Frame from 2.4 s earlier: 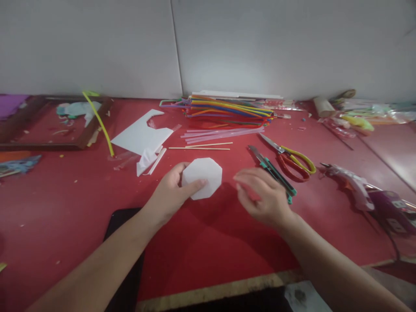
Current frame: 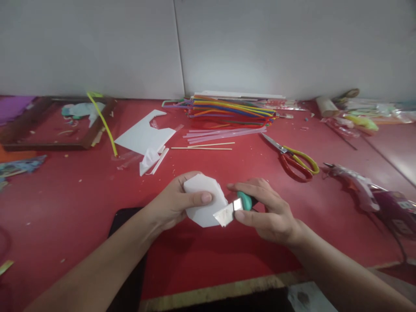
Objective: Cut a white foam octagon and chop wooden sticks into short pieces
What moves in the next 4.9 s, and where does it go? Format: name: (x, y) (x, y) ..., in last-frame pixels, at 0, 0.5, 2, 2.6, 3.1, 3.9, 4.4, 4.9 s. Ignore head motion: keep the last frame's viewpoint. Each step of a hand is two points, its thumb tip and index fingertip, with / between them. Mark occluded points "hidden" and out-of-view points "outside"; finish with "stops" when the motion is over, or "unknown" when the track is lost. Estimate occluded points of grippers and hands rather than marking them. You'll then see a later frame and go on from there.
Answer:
white foam octagon: (205, 199) (206, 201) (204, 203) (205, 205) (204, 187) (209, 199) stops
black and green utility knife: (244, 203) (244, 205) (244, 206) (244, 207) (264, 195) (248, 207) stops
left hand: (214, 197)/(210, 189) (216, 196)/(209, 191) (213, 202)/(208, 194) (212, 205)/(207, 199) (210, 178)/(207, 173) (211, 209)/(218, 199) (214, 210)/(225, 196) (207, 213)/(224, 195)
right hand: (243, 211)/(232, 217) (242, 212)/(231, 219) (243, 213)/(232, 220) (247, 214)/(233, 223) (255, 196)/(245, 181) (243, 203)/(224, 183) (243, 208)/(224, 187) (242, 206)/(223, 187)

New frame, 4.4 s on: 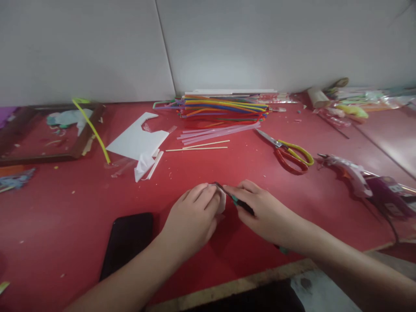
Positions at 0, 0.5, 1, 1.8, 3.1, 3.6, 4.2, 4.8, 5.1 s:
black and green utility knife: (247, 209) (247, 208) (248, 208) (247, 209) (259, 223) (269, 218) (251, 188) (242, 177) (215, 164)
left hand: (213, 210)/(223, 195) (207, 214)/(222, 194) (213, 212)/(223, 194) (212, 214)/(223, 194) (218, 214)/(223, 193) (214, 214)/(224, 192) (213, 211)/(217, 175) (220, 219)/(207, 188) (221, 216)/(207, 201)
right hand: (241, 206)/(221, 187) (241, 204)/(220, 186) (242, 206)/(218, 188) (241, 205)/(220, 189) (256, 220)/(233, 199) (260, 216)/(245, 194) (236, 180)/(230, 174) (222, 193)/(229, 169) (195, 171)/(209, 155)

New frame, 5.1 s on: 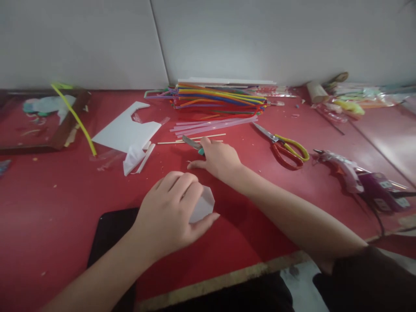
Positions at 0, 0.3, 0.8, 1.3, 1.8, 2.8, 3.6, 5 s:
white foam octagon: (198, 204) (198, 207) (205, 206) (210, 206) (210, 206) (211, 207) (209, 208) (206, 173)
black and green utility knife: (209, 159) (210, 155) (241, 198) (247, 210) (247, 210) (251, 212) (271, 199) (237, 178)
left hand: (213, 212)/(199, 196) (204, 223)/(207, 208) (208, 229)/(215, 198) (214, 226)/(217, 196) (212, 224)/(217, 198) (215, 220)/(220, 198) (221, 241)/(216, 184) (202, 180)/(196, 163)
right hand: (188, 166)/(203, 150) (197, 155)/(200, 155) (240, 199)/(226, 189) (243, 208)/(220, 189) (244, 207)/(221, 191) (247, 210)/(222, 193) (263, 197)/(248, 179) (219, 180)/(226, 170)

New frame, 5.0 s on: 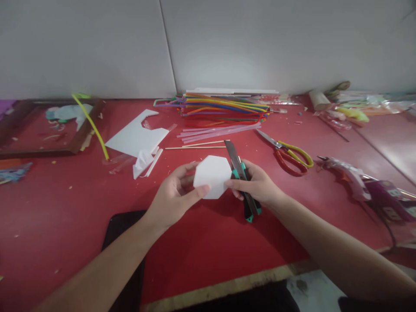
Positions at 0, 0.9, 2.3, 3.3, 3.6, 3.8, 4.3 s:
white foam octagon: (213, 177) (213, 204) (212, 205) (214, 213) stops
black and green utility knife: (242, 183) (256, 204) (251, 221) (255, 227) (254, 229) (255, 230) (274, 244)
left hand: (209, 184)/(203, 167) (217, 223)/(222, 202) (214, 223)/(224, 213) (213, 234)/(224, 210) (211, 231)/(227, 209) (212, 230)/(226, 210) (221, 232)/(226, 207)
right hand: (225, 185)/(231, 175) (251, 203)/(234, 191) (248, 215)/(228, 200) (250, 223)/(232, 202) (249, 221)/(229, 204) (250, 223)/(230, 206) (267, 240)/(243, 218)

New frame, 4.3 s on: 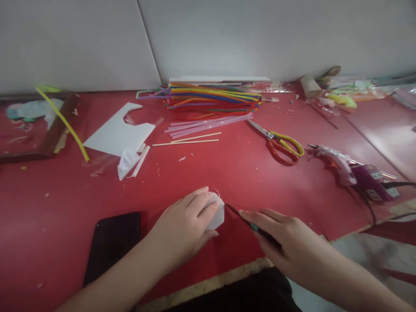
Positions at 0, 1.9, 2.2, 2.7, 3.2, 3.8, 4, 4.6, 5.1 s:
white foam octagon: (208, 211) (168, 199) (170, 183) (194, 180) (197, 191) (201, 200) (203, 206) stops
black and green utility knife: (266, 237) (261, 184) (261, 184) (261, 184) (261, 184) (256, 188) (252, 207) (242, 215) (239, 215)
left hand: (214, 228)/(218, 203) (188, 232)/(160, 179) (185, 198)/(158, 166) (206, 190)/(190, 163) (194, 189)/(200, 173) (208, 216)/(210, 191) (209, 228)/(213, 198) (204, 213)/(213, 194) (204, 213)/(212, 196)

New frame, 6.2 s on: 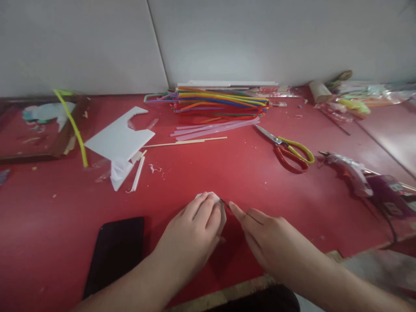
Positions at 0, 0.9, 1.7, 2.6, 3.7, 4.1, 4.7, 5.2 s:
white foam octagon: (209, 214) (212, 210) (216, 211) (242, 162) (219, 185) (219, 189) (206, 179) (214, 190)
black and green utility knife: (254, 234) (280, 197) (285, 206) stops
left hand: (213, 224)/(221, 205) (219, 224)/(218, 187) (228, 238)/(215, 183) (217, 211)/(198, 170) (221, 212)/(202, 164) (225, 217)/(204, 170) (207, 199)/(195, 158) (212, 208)/(200, 159)
right hand: (253, 233)/(227, 218) (272, 186)/(257, 173) (234, 177)/(230, 192) (251, 170)/(248, 173) (229, 199)/(231, 205) (232, 208)/(243, 213) (302, 158)/(291, 182) (234, 191)/(232, 178)

